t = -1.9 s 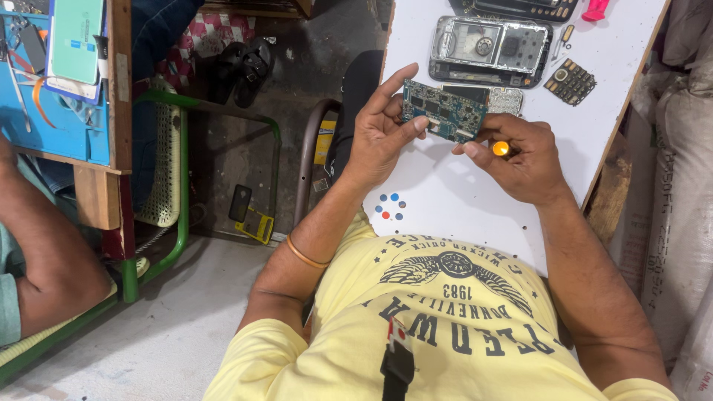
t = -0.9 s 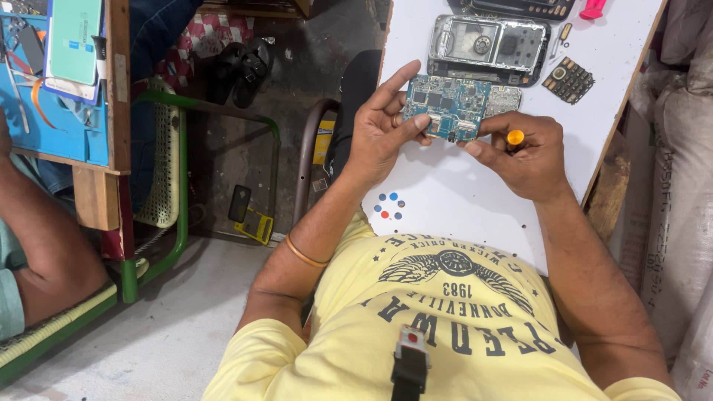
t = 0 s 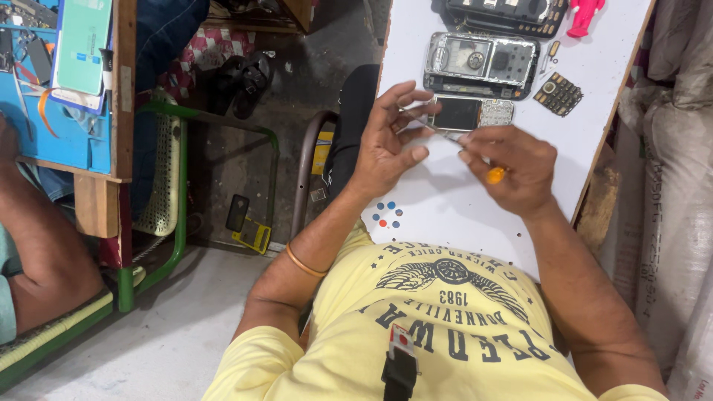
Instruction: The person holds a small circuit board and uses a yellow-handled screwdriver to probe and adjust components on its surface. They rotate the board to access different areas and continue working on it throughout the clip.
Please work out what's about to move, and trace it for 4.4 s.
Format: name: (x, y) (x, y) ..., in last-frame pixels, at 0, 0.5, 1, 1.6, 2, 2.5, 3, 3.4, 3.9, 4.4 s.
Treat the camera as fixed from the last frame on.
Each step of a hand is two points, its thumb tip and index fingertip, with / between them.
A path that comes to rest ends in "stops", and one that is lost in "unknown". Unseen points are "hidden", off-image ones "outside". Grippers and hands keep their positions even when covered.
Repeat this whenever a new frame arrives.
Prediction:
blue-green circuit board: (435, 128) (410, 145) (412, 148) (439, 121) (438, 123) (435, 129) (442, 134) (449, 153) (441, 157) (443, 158)
yellow-handled screwdriver: (497, 174) (455, 217) (455, 217) (518, 161) (518, 162) (490, 178) (499, 180) (497, 184) (488, 187) (483, 192)
left hand: (429, 152)/(407, 88) (416, 189)/(396, 81) (414, 199)/(401, 82) (417, 135)/(409, 86) (417, 131)/(415, 94) (416, 130)/(415, 89) (434, 143)/(432, 108) (443, 164)/(445, 146) (437, 163)/(434, 144) (435, 166)/(433, 151)
right hand: (465, 152)/(466, 144) (432, 195)/(427, 188) (426, 198)/(429, 190) (475, 146)/(480, 128) (472, 149)/(481, 133) (453, 164)/(466, 144) (466, 157)/(474, 142) (463, 158)/(473, 144) (463, 154)/(469, 148) (461, 159)/(464, 152)

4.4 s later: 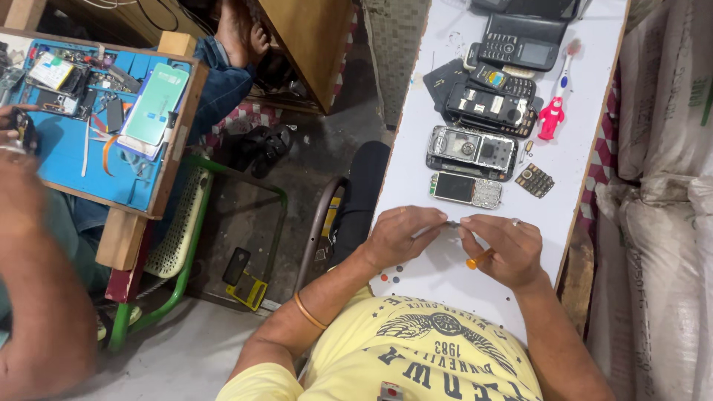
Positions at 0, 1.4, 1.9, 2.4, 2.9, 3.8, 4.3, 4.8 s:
blue-green circuit board: (448, 225) (447, 224) (451, 236) (444, 228) (456, 226) (477, 221) (508, 195) (531, 203)
yellow-handled screwdriver: (482, 257) (479, 254) (478, 255) (472, 265) (472, 267) (509, 249) (559, 219) (580, 211)
left hand: (440, 231)/(440, 218) (440, 226)/(433, 197) (445, 234)/(442, 217) (444, 232)/(441, 221) (446, 232)/(443, 223) (319, 180)/(277, 148) (242, 163)/(196, 137) unknown
right hand: (464, 227)/(466, 221) (460, 226)/(467, 216) (469, 227)/(464, 216) (460, 242)/(453, 227) (467, 241)/(453, 228) (484, 224)/(494, 215) (525, 199)/(548, 171) (546, 200)/(573, 156)

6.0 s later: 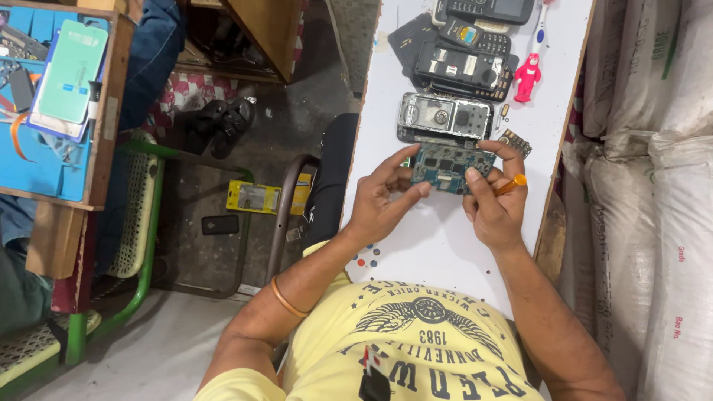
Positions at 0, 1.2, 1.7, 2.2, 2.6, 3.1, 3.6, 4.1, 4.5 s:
blue-green circuit board: (452, 168) (441, 175) (436, 168) (437, 172) (433, 178) (407, 171) stops
yellow-handled screwdriver: (508, 187) (483, 192) (485, 193) (488, 195) (484, 191) (499, 201) (507, 195) (487, 194) (485, 194)
left hand: (428, 191)/(417, 142) (430, 207)/(415, 149) (426, 204)/(407, 144) (421, 207)/(407, 155) (419, 193)/(415, 160) (411, 180)/(411, 159) (405, 175)/(406, 160) (410, 176)/(409, 169) (413, 179)/(414, 167)
right hand: (472, 171)/(484, 145) (442, 189)/(473, 140) (448, 189)/(470, 142) (451, 193)/(455, 167) (456, 186)/(467, 150) (505, 185)/(467, 183) (498, 189)/(479, 177) (470, 186)/(467, 170) (463, 184)/(463, 169)

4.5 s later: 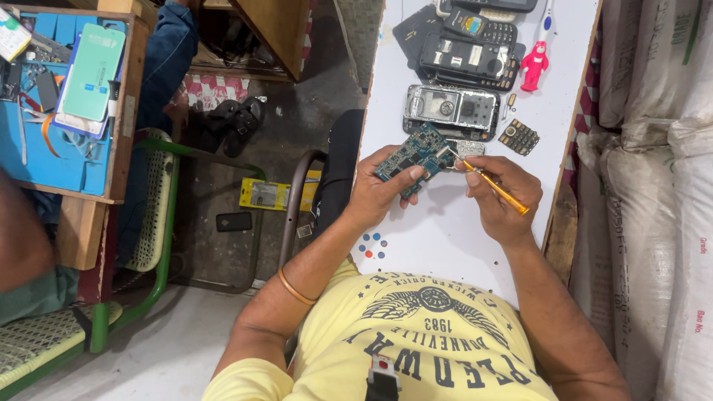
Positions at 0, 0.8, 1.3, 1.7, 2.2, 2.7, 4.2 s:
blue-green circuit board: (416, 159) (411, 151) (421, 159) (422, 157) (428, 153) (426, 150) (430, 160)
yellow-handled screwdriver: (491, 185) (498, 180) (488, 191) (489, 198) (493, 193) (495, 192) (469, 201)
left hand: (418, 171)/(419, 159) (403, 156)/(409, 162) (417, 171)/(420, 177) (415, 167)/(416, 149) (409, 162)/(415, 151) (406, 159)/(411, 147) (417, 168)/(406, 120)
right hand: (469, 174)/(469, 160) (476, 170)/(477, 158) (464, 174)/(471, 162) (459, 178)/(469, 169) (465, 174)/(475, 164) (468, 175)/(475, 165) (456, 189)/(459, 171)

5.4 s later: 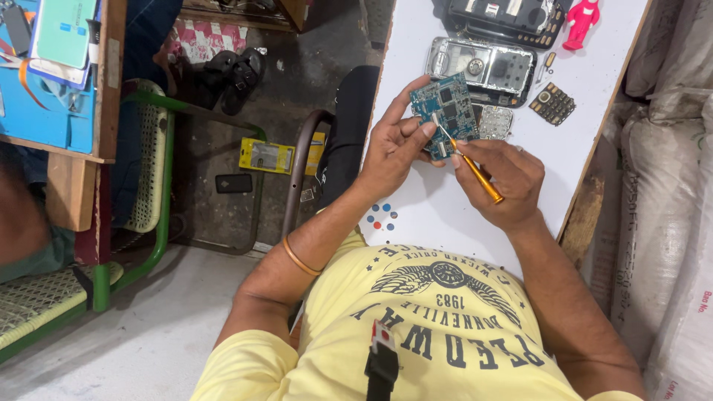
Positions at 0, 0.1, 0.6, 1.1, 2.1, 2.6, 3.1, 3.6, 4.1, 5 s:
blue-green circuit board: (444, 116) (444, 112) (440, 107) (441, 110) (452, 112) (470, 122) (471, 132) (467, 136) (474, 143) (469, 140)
yellow-handled screwdriver: (471, 164) (471, 164) (475, 175) (474, 179) (499, 164) (539, 143) (544, 137) (540, 138) (545, 134) (539, 135)
left hand: (431, 127)/(424, 77) (430, 125)/(423, 75) (427, 118)/(415, 70) (428, 118)/(419, 71) (435, 121)/(423, 72) (440, 126)/(436, 99) (445, 145)/(428, 119) (451, 160)/(427, 134) (456, 173)/(437, 105) (454, 168)/(448, 112)
right hand: (456, 158)/(461, 147) (458, 158)/(461, 146) (460, 168)/(463, 158) (458, 171)/(460, 160) (474, 152)/(486, 137) (518, 131)/(526, 123) (527, 128)/(532, 123) (519, 132)/(525, 126) (528, 127)/(531, 120) (522, 127)/(526, 119)

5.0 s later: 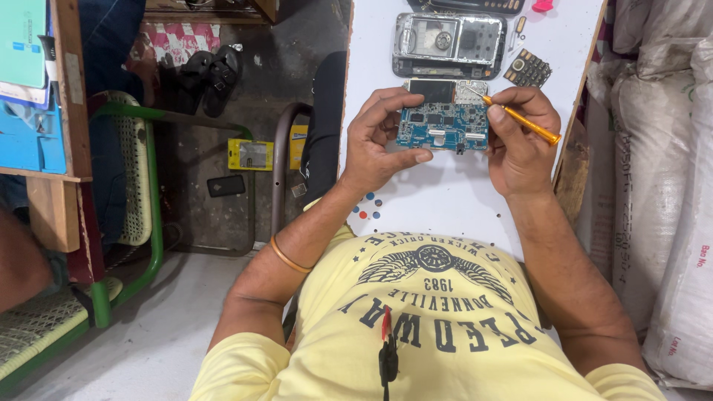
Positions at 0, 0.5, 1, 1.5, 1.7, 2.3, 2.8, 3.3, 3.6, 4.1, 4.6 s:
blue-green circuit board: (443, 127) (449, 129) (447, 111) (443, 112) (443, 112) (448, 108) (449, 108) (451, 108) (452, 109) (447, 107) (446, 127)
left hand: (431, 156)/(420, 100) (437, 165)/(425, 102) (433, 140)/(413, 82) (430, 137)/(409, 80) (429, 138)/(408, 79) (430, 141)/(399, 71) (430, 140)/(401, 72) (433, 144)/(404, 74) (434, 144)/(405, 77) (430, 137)/(399, 75) (449, 162)/(431, 112)
right hand: (496, 108)/(500, 100) (501, 107)/(504, 98) (497, 113)/(506, 100) (492, 116)/(504, 101) (490, 116)/(502, 101) (494, 111)/(506, 99) (496, 113)/(508, 101) (499, 112)/(510, 101) (500, 112)/(512, 101) (492, 128)/(508, 110) (486, 127)/(506, 102)

